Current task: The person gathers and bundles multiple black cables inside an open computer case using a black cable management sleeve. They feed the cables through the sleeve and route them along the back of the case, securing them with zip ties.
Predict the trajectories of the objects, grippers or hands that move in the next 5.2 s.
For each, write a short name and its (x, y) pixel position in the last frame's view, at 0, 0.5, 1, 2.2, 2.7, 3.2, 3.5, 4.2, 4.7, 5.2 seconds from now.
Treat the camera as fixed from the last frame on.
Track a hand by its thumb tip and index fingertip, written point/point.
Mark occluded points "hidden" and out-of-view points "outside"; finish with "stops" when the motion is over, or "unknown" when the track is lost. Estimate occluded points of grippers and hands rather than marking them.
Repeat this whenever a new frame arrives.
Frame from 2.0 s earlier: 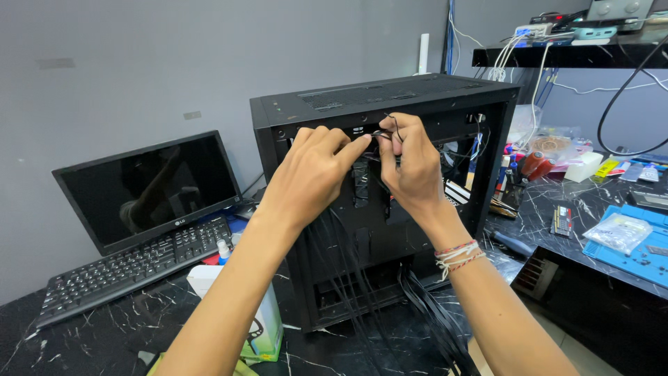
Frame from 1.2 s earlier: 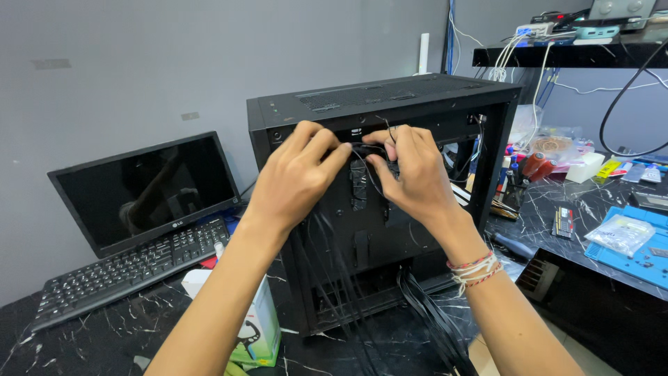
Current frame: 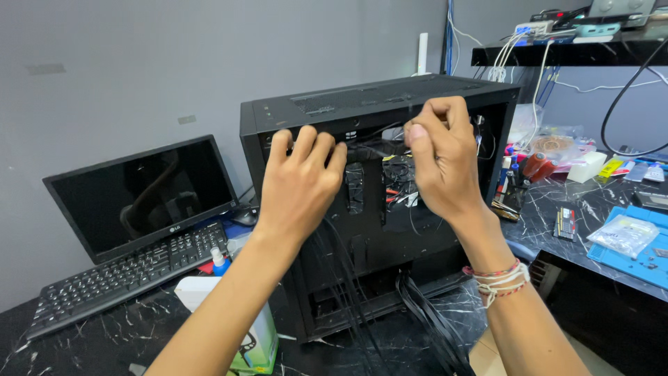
thin black cable tie: (388, 127) (376, 128) (363, 138) (364, 143) (366, 142) (365, 141) (366, 139) (377, 127) (380, 124) (366, 142)
left hand: (336, 150)/(339, 149) (333, 154)/(340, 151) (324, 162)/(338, 160) (327, 165)/(348, 150) (325, 167)/(348, 150) (325, 169)/(347, 151) (325, 168)/(347, 152) (326, 165)/(346, 151) (321, 169)/(347, 157) (320, 170)/(343, 157)
right hand: (420, 125)/(416, 149) (401, 124)/(402, 127) (375, 125)/(378, 130) (373, 124)/(373, 129) (378, 122)/(376, 128) (372, 121)/(365, 121) (378, 119)/(371, 125) (366, 147)/(361, 154) (366, 148)/(361, 152) (378, 131)/(376, 137)

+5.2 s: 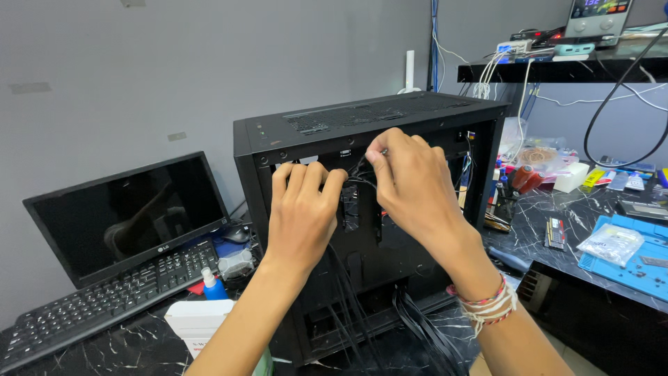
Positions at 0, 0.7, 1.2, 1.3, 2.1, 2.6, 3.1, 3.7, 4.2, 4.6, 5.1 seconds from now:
thin black cable tie: (361, 162) (374, 143) (373, 147) (373, 146) (375, 146) (372, 150) (372, 148) (374, 146) (366, 147) (358, 152) (356, 153)
left hand: (315, 189)/(339, 177) (323, 184)/(337, 180) (337, 180)/(338, 192) (338, 181)/(338, 191) (332, 190)/(344, 178) (334, 190)/(343, 177) (336, 190)/(342, 176) (339, 188)/(341, 157) (332, 187)/(339, 156) (339, 191)/(344, 157) (339, 193)/(349, 160)
right hand: (374, 151)/(372, 157) (361, 169)/(356, 176) (365, 170)/(360, 180) (367, 173)/(363, 184) (371, 167)/(365, 177) (373, 164)/(366, 168) (368, 159)/(363, 164) (364, 158)/(360, 164) (355, 158)/(357, 166) (358, 158)/(358, 162) (359, 168)/(358, 154)

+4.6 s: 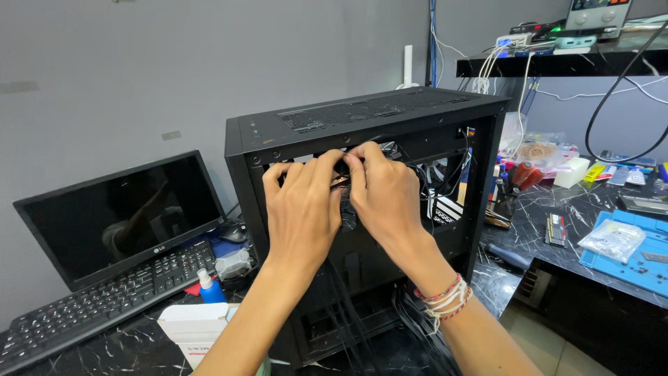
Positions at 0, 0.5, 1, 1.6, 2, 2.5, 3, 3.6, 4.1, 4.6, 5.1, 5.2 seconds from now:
thin black cable tie: (353, 150) (351, 151) (348, 153) (348, 163) (352, 155) (372, 170) (362, 175) (363, 175) (370, 168) (376, 142) stops
left hand: (334, 191)/(338, 156) (334, 194)/(343, 159) (334, 192)/(337, 167) (329, 188)/(334, 179) (323, 184)/(331, 163) (336, 188)/(351, 188) (327, 185)/(346, 179) (344, 187)/(346, 166) (352, 186)/(351, 165) (349, 177)/(347, 160) stops
right hand: (353, 157)/(353, 161) (354, 168)/(353, 153) (350, 160)/(350, 150) (361, 154)/(362, 158) (368, 154)/(367, 155) (395, 163)/(375, 158) (370, 196)/(363, 169) (376, 187)/(363, 170) (392, 185)/(377, 160) (385, 170)/(384, 160) (363, 178)/(368, 180) (362, 181)/(368, 184)

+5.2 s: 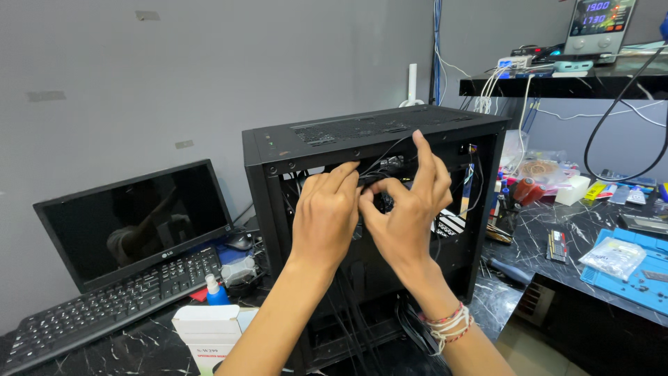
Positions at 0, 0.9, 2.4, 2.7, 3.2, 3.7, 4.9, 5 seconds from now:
bundle of black cables: (341, 279) (338, 277) (340, 276) (339, 275) (332, 273) stops
right hand: (371, 192)/(376, 195) (367, 185)/(368, 189) (368, 169)/(365, 165) (374, 168)/(367, 167) (374, 188)/(369, 192) (366, 210)/(368, 180) (363, 180)/(356, 184) (363, 180)/(359, 180)

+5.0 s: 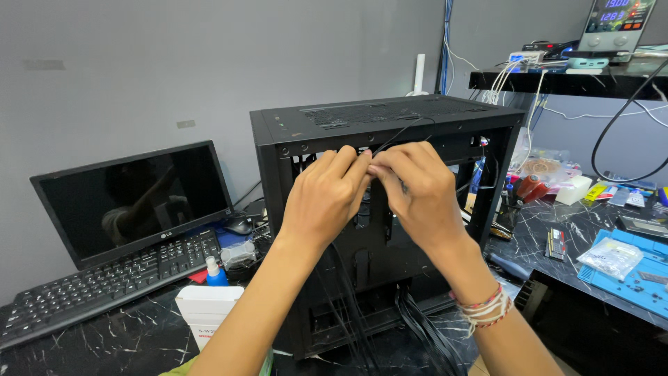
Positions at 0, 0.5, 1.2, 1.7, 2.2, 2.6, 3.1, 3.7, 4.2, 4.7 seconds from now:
left hand: (366, 168)/(363, 163) (363, 167)/(368, 159) (353, 168)/(364, 163) (360, 160)/(360, 159) (351, 176)/(361, 170) (354, 175)/(362, 170) (352, 166)/(366, 159) (354, 161)/(360, 171) (353, 161)/(362, 171) (344, 168)/(349, 172)
right hand: (377, 164)/(374, 164) (380, 169)/(378, 169) (376, 171)/(372, 172) (372, 178)/(367, 178) (366, 184)/(360, 185) (381, 180)/(370, 172) (369, 166)/(370, 163) (366, 182)/(368, 182) (353, 179)/(362, 190) (359, 181)/(358, 182)

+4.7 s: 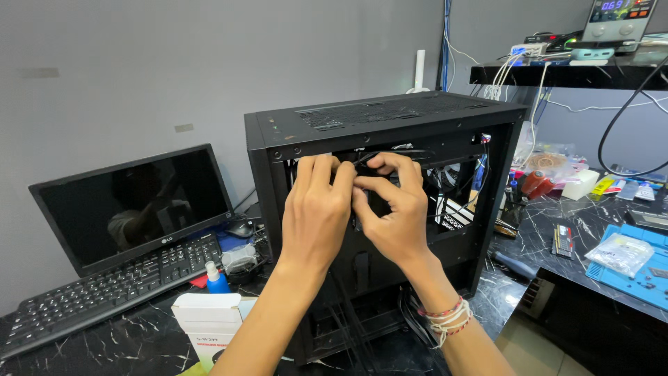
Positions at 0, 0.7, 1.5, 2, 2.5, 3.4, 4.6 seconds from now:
thin black cable tie: (386, 151) (383, 151) (384, 149) (380, 152) (384, 152) (360, 153) (395, 144)
left hand: (340, 171)/(344, 175) (340, 164)/(341, 177) (345, 169)/(344, 184) (336, 164)/(342, 162) (353, 156)/(345, 154) (339, 170)/(342, 177) (353, 169)/(360, 159)
right hand: (355, 184)/(354, 186) (365, 168)/(363, 172) (371, 167)/(367, 176) (375, 169)/(370, 177) (358, 182)/(356, 181) (358, 161)/(353, 158) (406, 165)/(410, 154)

